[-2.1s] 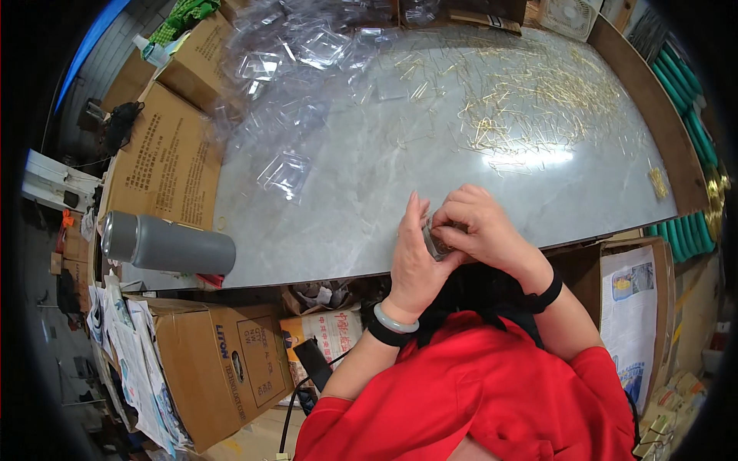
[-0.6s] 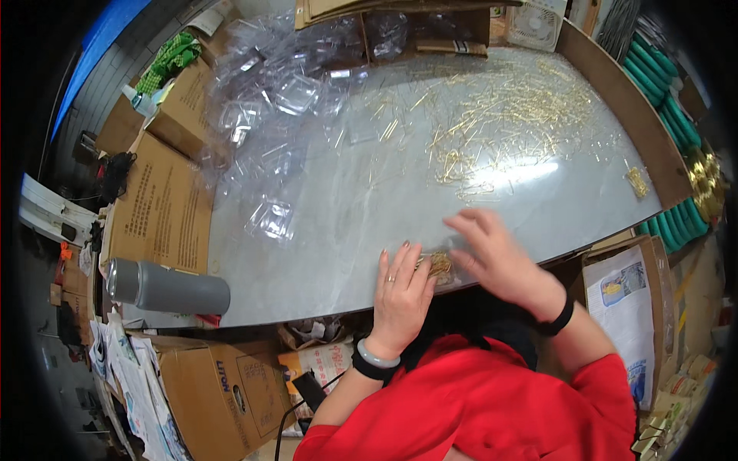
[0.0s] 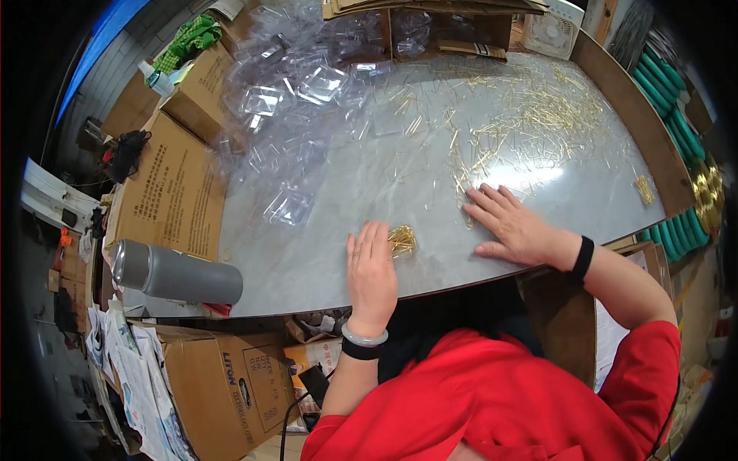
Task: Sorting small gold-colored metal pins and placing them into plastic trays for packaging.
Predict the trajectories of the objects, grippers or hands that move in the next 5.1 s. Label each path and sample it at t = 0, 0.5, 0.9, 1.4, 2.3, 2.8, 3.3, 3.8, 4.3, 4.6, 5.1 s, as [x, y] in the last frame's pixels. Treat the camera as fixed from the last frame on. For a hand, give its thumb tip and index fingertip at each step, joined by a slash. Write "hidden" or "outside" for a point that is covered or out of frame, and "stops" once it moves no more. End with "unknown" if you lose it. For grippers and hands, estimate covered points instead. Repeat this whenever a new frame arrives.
bunch of gold pins: [475, 194] [492, 202] [465, 229] [456, 233] [458, 237] [461, 237] [462, 244] [469, 244] [472, 251] [462, 252] [459, 256]
left hand: [387, 249]/[385, 226] [439, 279]/[441, 257] [446, 259]/[444, 231] [463, 267]/[445, 222] [458, 260]/[460, 233] [460, 262]/[459, 236] [454, 259]/[440, 222] [456, 263]/[456, 226] [459, 263]/[463, 219] [456, 266]/[456, 217] [455, 271]/[439, 230]
right hand: [476, 250]/[467, 204] [464, 243]/[467, 204] [472, 248]/[467, 223] [474, 243]/[467, 221] [457, 215]/[450, 208] [464, 223]/[453, 216] [473, 234]/[458, 225] [482, 258]/[472, 232] [476, 268]/[482, 213] [468, 273]/[461, 230] [468, 266]/[460, 239]

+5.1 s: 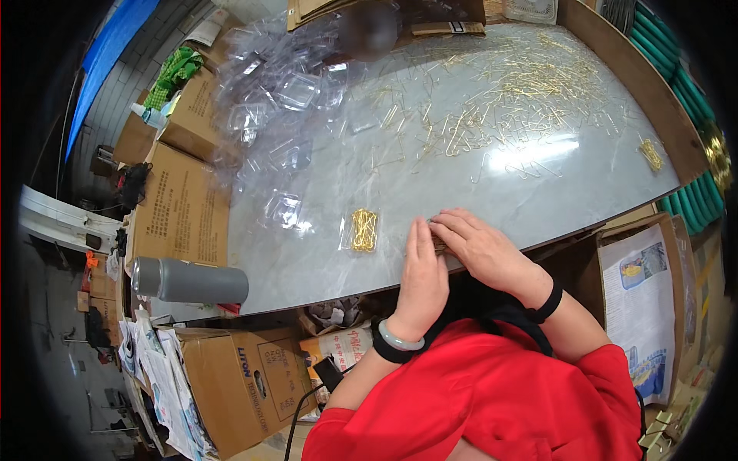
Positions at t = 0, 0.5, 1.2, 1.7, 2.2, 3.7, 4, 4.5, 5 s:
clear plastic tray of gold pins: [363, 229] [363, 229] [363, 229] [363, 229] [363, 229] [363, 229] [369, 230] [439, 307] [425, 312]
bunch of gold pins: [439, 242] [459, 234] [445, 237] [442, 239] [440, 235] [440, 234] [440, 236] [438, 241] [426, 302]
left hand: [439, 258]/[416, 218] [446, 255]/[443, 211] [440, 248]/[429, 203] [440, 248]/[426, 200] [435, 266]/[419, 227] [343, 253]/[355, 255] [349, 244]/[356, 252] [417, 307]/[417, 317] [407, 305]/[414, 312]
right hand: [451, 252]/[437, 225] [484, 242]/[470, 204] [457, 236]/[451, 216] [454, 247]/[443, 217] [460, 246]/[449, 220] [464, 245]/[451, 221] [459, 247]/[450, 221] [467, 248]/[445, 224] [454, 310]/[432, 294]

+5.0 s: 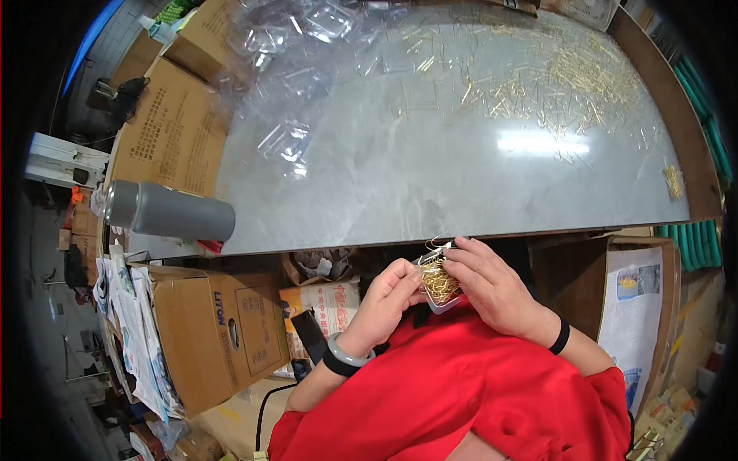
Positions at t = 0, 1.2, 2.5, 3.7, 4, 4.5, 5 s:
clear plastic tray of gold pins: [439, 280] [443, 201] [469, 198] [467, 201] [468, 199] [467, 201] [460, 200]
left hand: [415, 270]/[421, 278] [447, 219]/[425, 173] [461, 216]/[455, 177] [459, 216]/[459, 183] [458, 215]/[459, 185] [460, 217]/[456, 176] [434, 213]/[439, 165]
right hand: [464, 283]/[448, 262] [462, 208]/[448, 182] [477, 208]/[488, 172] [465, 224]/[482, 180] [474, 213]/[482, 177] [465, 225]/[479, 180] [448, 225]/[463, 176]

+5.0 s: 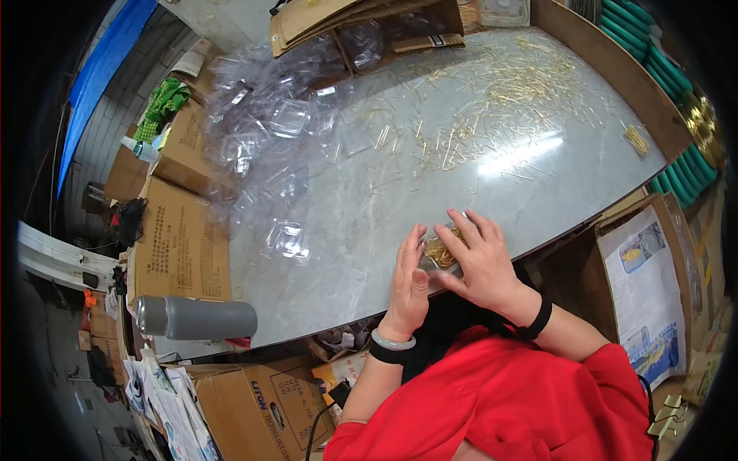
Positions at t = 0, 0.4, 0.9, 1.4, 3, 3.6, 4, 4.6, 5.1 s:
clear plastic tray of gold pins: [442, 249] [457, 235] [463, 232] [450, 242] [458, 238] [462, 237] [458, 244] [463, 249] [453, 249]
left hand: [418, 270]/[415, 225] [408, 267]/[409, 228] [451, 264]/[427, 237] [451, 255]/[430, 224] [456, 259]/[447, 234] [458, 258]/[451, 233] [457, 259]/[448, 231] [456, 262]/[453, 234] [463, 276]/[425, 225]
right hand: [439, 273]/[438, 228] [452, 254]/[459, 213] [498, 201]/[489, 174] [467, 234]/[455, 206] [474, 245]/[470, 220] [474, 255]/[474, 218] [463, 246]/[458, 214] [469, 251]/[458, 224] [460, 267]/[455, 231]

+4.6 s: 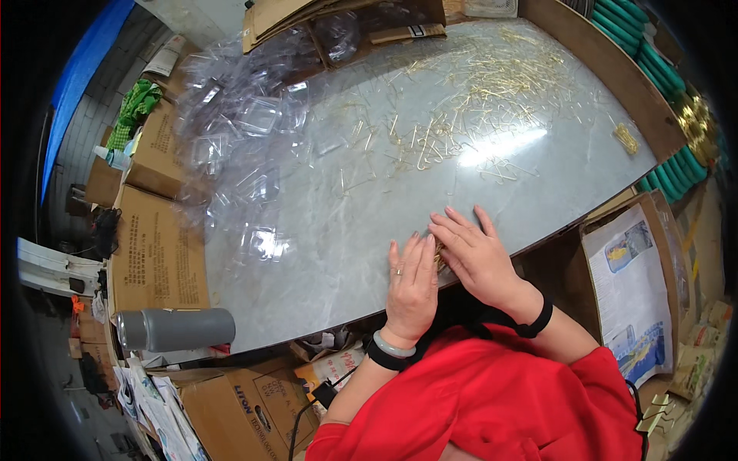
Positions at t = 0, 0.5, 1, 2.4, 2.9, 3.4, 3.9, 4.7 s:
clear plastic tray of gold pins: [439, 254] [429, 255] [432, 248] [446, 248] [458, 236] [456, 247] [445, 246] [591, 179]
left hand: [433, 266]/[429, 237] [439, 283]/[398, 230] [409, 298]/[386, 226] [456, 259]/[430, 215] [456, 257]/[446, 221] [454, 259]/[439, 217] [422, 259]/[402, 214] [419, 259]/[397, 219]
right hand: [446, 255]/[434, 227] [436, 273]/[431, 235] [427, 270]/[428, 233] [452, 259]/[447, 217] [465, 258]/[464, 200] [457, 269]/[450, 221] [446, 268]/[442, 223] [569, 188]/[589, 171]

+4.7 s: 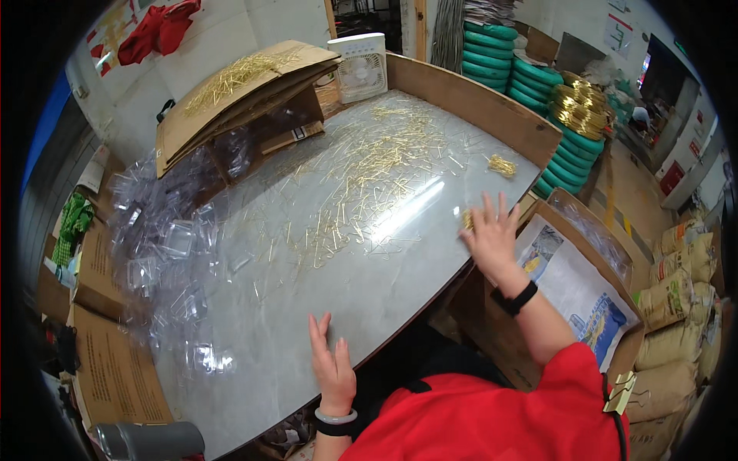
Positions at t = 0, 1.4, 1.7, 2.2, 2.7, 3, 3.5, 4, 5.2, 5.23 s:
clear plastic tray of gold pins: [472, 220] [507, 174] [506, 182] stops
bunch of gold pins: hidden [327, 235] [327, 235] [331, 256] [324, 291] [334, 298] [339, 295] [334, 303] [346, 318] [346, 319]
left hand: [338, 342]/[310, 314] [355, 341]/[331, 315] [355, 339]/[333, 315] [355, 344]/[321, 321] [358, 340]/[321, 318] [358, 339]/[320, 317] [357, 341]/[318, 316] [354, 334]/[311, 312] stops
right hand: [459, 235]/[473, 211] [493, 180]/[517, 161] [430, 211]/[435, 180] [360, 296]/[340, 265] [336, 286]/[314, 272] [355, 298]/[330, 285] [388, 303]/[374, 297] [355, 257]/[352, 251] [319, 274]/[321, 263] [316, 278]/[318, 267]

